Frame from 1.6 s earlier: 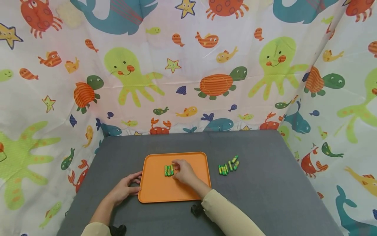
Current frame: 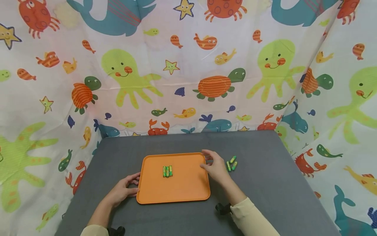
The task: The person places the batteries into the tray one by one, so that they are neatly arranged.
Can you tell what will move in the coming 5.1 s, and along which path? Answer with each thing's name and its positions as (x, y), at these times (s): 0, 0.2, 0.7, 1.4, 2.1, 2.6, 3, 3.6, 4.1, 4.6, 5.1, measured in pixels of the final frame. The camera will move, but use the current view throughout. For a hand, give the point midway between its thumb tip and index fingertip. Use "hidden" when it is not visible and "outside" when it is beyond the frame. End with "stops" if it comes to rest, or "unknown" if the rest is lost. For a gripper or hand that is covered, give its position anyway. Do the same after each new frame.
green and yellow battery: (234, 166) (234, 166) (234, 166) (234, 166) (234, 166) (236, 165) (234, 161) (228, 157) (214, 153) (202, 156) (191, 160)
right hand: (202, 157) (208, 157) (222, 158) (236, 162) (235, 165) (236, 164) (234, 159) (227, 155) (214, 153) (203, 154) (192, 159)

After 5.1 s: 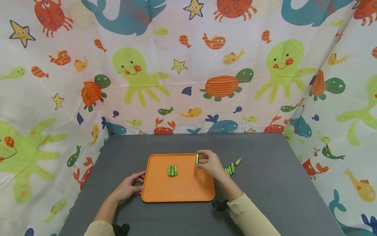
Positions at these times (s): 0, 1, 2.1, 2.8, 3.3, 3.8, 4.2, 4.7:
green and yellow battery: (197, 159) (183, 168) (178, 170) stops
right hand: (198, 158) (184, 166) (179, 170) (189, 161) (205, 154) (221, 153) (231, 154) (240, 159)

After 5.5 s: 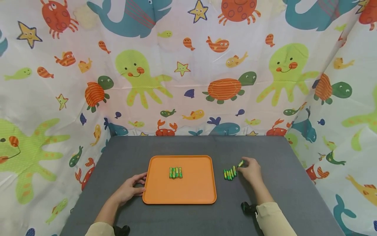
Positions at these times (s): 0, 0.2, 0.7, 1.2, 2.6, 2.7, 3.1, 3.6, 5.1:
green and yellow battery: (241, 163) (241, 161) (236, 159) (226, 159) (196, 163) (194, 164) (190, 166) (185, 171) (183, 172)
right hand: (241, 162) (241, 160) (236, 158) (226, 159) (196, 162) (196, 163) (191, 166) (186, 171) (196, 161)

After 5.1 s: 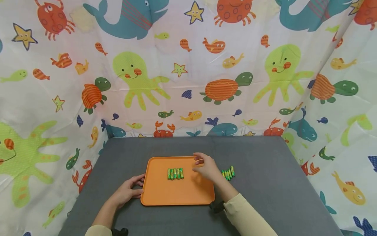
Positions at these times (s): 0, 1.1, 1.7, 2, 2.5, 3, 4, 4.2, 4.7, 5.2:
green and yellow battery: (233, 171) (233, 171) (233, 171) (233, 171) (232, 171) (233, 171) (226, 160) (221, 159) (208, 163) (200, 165)
right hand: (194, 161) (220, 161) (231, 165) (234, 170) (233, 171) (234, 171) (226, 159) (221, 159) (207, 162) (200, 164)

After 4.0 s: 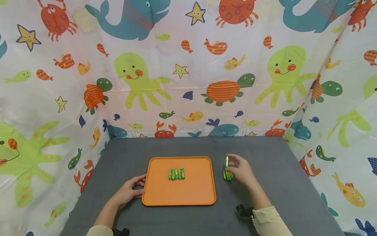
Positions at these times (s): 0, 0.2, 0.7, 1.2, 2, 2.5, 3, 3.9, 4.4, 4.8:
green and yellow battery: (227, 162) (221, 162) (208, 165) (200, 166) (189, 170) (186, 172) stops
right hand: (227, 161) (221, 161) (208, 164) (200, 165) (190, 169) (186, 171) (186, 172) (194, 163) (206, 160) (215, 162)

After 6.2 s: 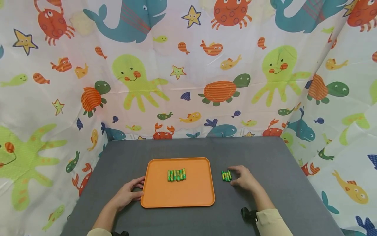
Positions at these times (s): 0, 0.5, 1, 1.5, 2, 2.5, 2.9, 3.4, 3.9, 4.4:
green and yellow battery: (230, 175) (232, 177) (230, 171) (223, 168) (213, 166) (203, 166) (197, 166) (190, 169) (187, 173) (186, 173)
right hand: (231, 175) (231, 177) (230, 170) (223, 167) (213, 165) (204, 165) (198, 165) (190, 167) (187, 172) (187, 173)

